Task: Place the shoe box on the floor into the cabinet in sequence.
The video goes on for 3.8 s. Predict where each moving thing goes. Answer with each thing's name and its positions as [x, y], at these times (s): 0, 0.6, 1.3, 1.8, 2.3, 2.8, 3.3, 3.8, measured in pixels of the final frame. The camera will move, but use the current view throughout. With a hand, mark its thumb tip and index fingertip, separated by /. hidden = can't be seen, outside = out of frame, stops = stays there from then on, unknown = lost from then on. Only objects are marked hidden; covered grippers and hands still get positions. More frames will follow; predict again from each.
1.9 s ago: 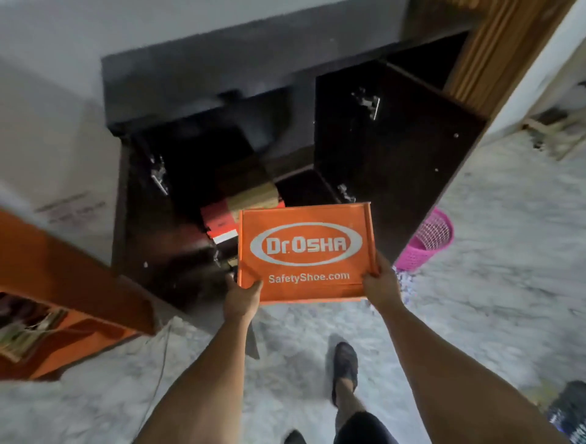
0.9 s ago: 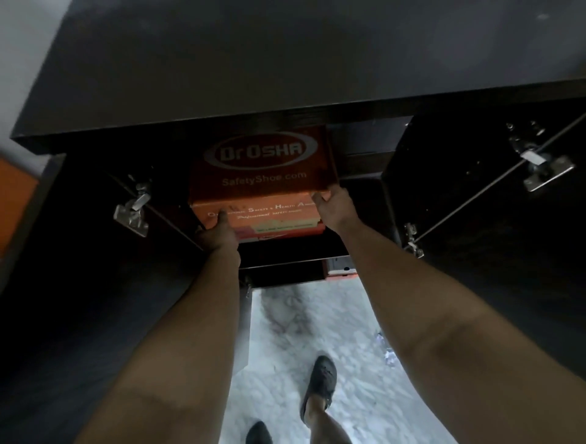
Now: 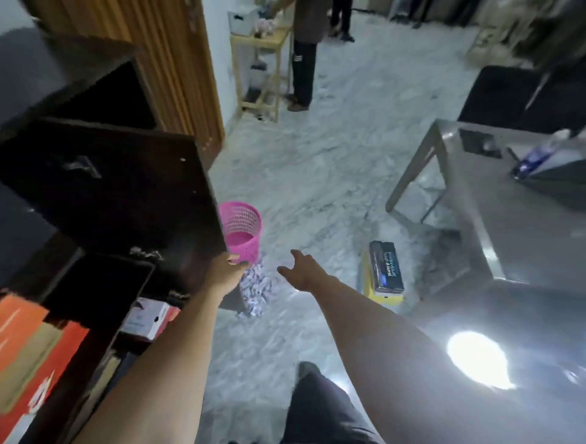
black Skechers shoe box: [385, 266] [385, 266] [385, 261] [338, 277] [186, 334] [101, 278] [82, 275] [133, 272]
left hand: [250, 263]/[240, 260] [360, 248]/[353, 248] [380, 269]/[378, 268] [336, 291]/[331, 291] [198, 351]/[190, 356] [125, 298]/[102, 302] [105, 292]/[87, 299] [206, 318]/[210, 329]
right hand: [278, 269]/[295, 253] [389, 254]/[401, 255] [391, 274]/[393, 273] [350, 294]/[349, 283] [210, 345]/[206, 327] [134, 290]/[133, 272] [106, 285]/[103, 266] [234, 308]/[243, 300]

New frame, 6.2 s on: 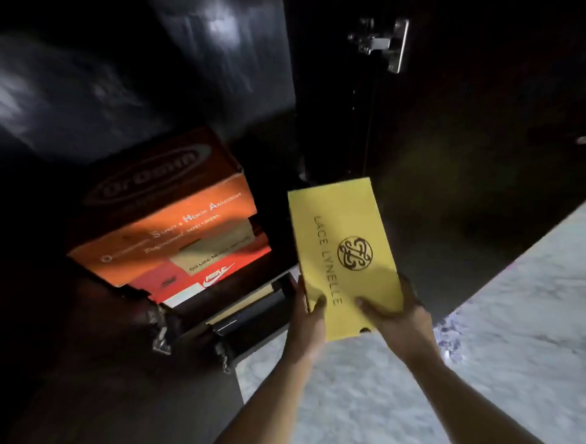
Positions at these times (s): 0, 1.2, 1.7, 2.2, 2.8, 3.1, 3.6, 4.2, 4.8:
yellow shoe box: [345, 256] [295, 208] stops
light blue Veranevada shoe box: outside outside outside outside outside outside [383, 403] [305, 168] [283, 139]
left hand: [324, 294]/[313, 273] [302, 261]/[294, 270] outside outside outside outside outside [300, 214]/[287, 200] [283, 189]/[280, 202]
right hand: [358, 304]/[388, 273] [359, 222]/[356, 220] outside outside outside outside outside [347, 193]/[353, 172] [316, 152]/[341, 138]

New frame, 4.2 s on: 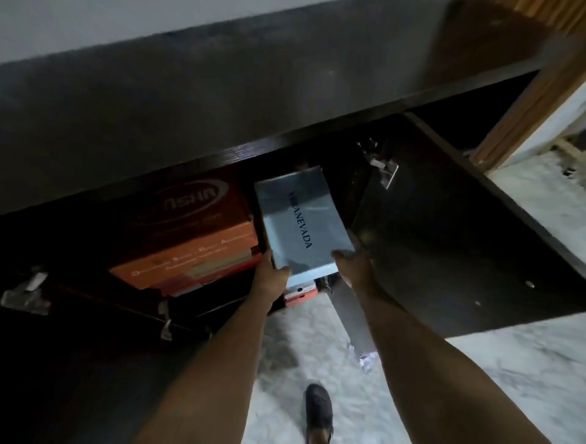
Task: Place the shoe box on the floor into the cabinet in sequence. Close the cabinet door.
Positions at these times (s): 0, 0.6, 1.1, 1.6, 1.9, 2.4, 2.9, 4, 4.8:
light blue Veranevada shoe box: [303, 224] [289, 199] [239, 238] [239, 238] [239, 238] [239, 238] [239, 238] [239, 238] hidden
dark brown cabinet door: [82, 375] [82, 375] [82, 375] [102, 416] [106, 414] [155, 342] [159, 298] [133, 318] [133, 318]
dark brown cabinet door: [453, 243] [453, 243] [453, 243] [453, 243] [453, 243] [453, 243] [453, 243] [361, 274] [329, 220]
left hand: [290, 270]/[283, 251] [281, 247]/[277, 252] [177, 269]/[179, 236] [28, 254]/[28, 170] [14, 253]/[28, 173] [11, 239]/[28, 171] [30, 199]/[55, 156] [197, 177]/[206, 114] [195, 174]/[203, 115]
right hand: [330, 259]/[341, 237] [313, 222]/[337, 206] [207, 321]/[239, 293] outside outside [143, 343]/[185, 394] [190, 235]/[196, 233] [397, 299]/[391, 292] [249, 203]/[252, 203]

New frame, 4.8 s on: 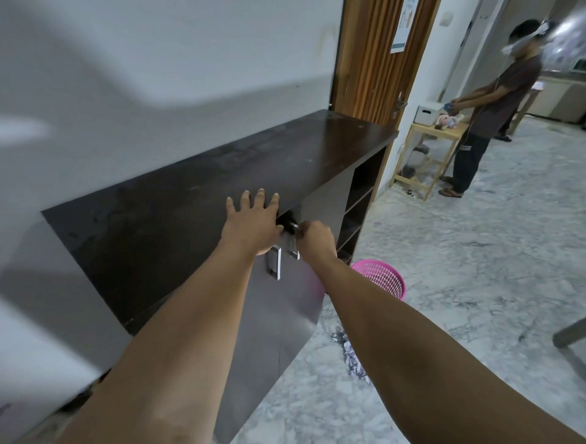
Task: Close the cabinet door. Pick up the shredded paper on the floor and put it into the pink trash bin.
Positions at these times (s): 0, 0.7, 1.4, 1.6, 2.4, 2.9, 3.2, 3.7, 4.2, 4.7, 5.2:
dark brown cabinet door: [316, 252] [351, 324] stops
shredded white paper: [353, 357] [353, 357] [353, 357] [353, 357] [363, 357] [368, 355] [377, 343] [379, 283] [373, 343] [367, 350] [368, 357]
left hand: [281, 223]/[274, 192] [377, 243]/[371, 224] [389, 340]/[383, 330] [370, 343]/[368, 330] [361, 343]/[366, 337] [372, 342]/[371, 335] [378, 329]/[378, 325] [379, 275]/[373, 270] [379, 314]/[380, 316] [361, 332]/[353, 317] [363, 345]/[363, 338]
right hand: [301, 236]/[298, 239] [392, 285]/[397, 274] [413, 342]/[415, 342] [389, 345]/[390, 342] [374, 346]/[375, 340] [379, 346]/[380, 343] [396, 326]/[393, 327] [382, 284]/[384, 279] [413, 312]/[410, 307] [368, 335]/[380, 325] [371, 343]/[374, 342]

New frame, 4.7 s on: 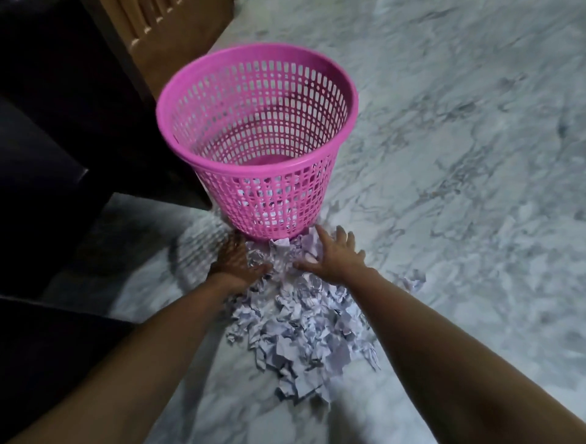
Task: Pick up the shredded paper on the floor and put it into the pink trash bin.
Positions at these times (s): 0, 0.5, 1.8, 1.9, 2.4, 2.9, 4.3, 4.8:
shredded white paper: [300, 311] [307, 330] [300, 337] [300, 337] [306, 347] [312, 334] [265, 80] [315, 353]
left hand: [275, 263]/[251, 234] [290, 294]/[286, 279] [242, 137]/[240, 139] [251, 122]/[249, 115] [263, 393]/[242, 305] [300, 338]/[301, 307] [240, 84]/[233, 67] [285, 299]/[288, 269]
right hand: [294, 264]/[318, 223] [309, 279]/[315, 271] [267, 95]/[286, 79] [284, 63]/[293, 50] [346, 373]/[370, 299] [328, 334]/[328, 308] [261, 106]/[281, 66] [410, 244]/[420, 241]

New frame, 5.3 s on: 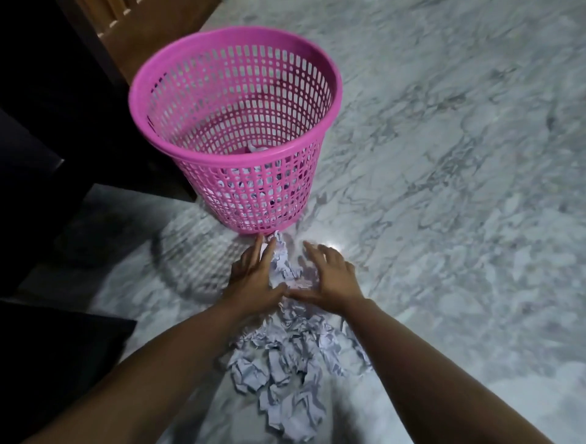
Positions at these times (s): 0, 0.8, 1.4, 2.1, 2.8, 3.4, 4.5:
shredded white paper: [291, 339] [291, 279] outside [284, 361] [284, 366] [292, 375] [299, 333]
left hand: [287, 285]/[274, 237] [278, 269]/[280, 269] outside [256, 279]/[254, 255] [274, 310]/[267, 291] [260, 438]/[266, 342] [289, 302]/[270, 305]
right hand: [287, 290]/[307, 242] [327, 258]/[335, 256] outside [338, 214]/[332, 208] [303, 259]/[302, 253] [322, 410]/[343, 340] [349, 275]/[364, 297]

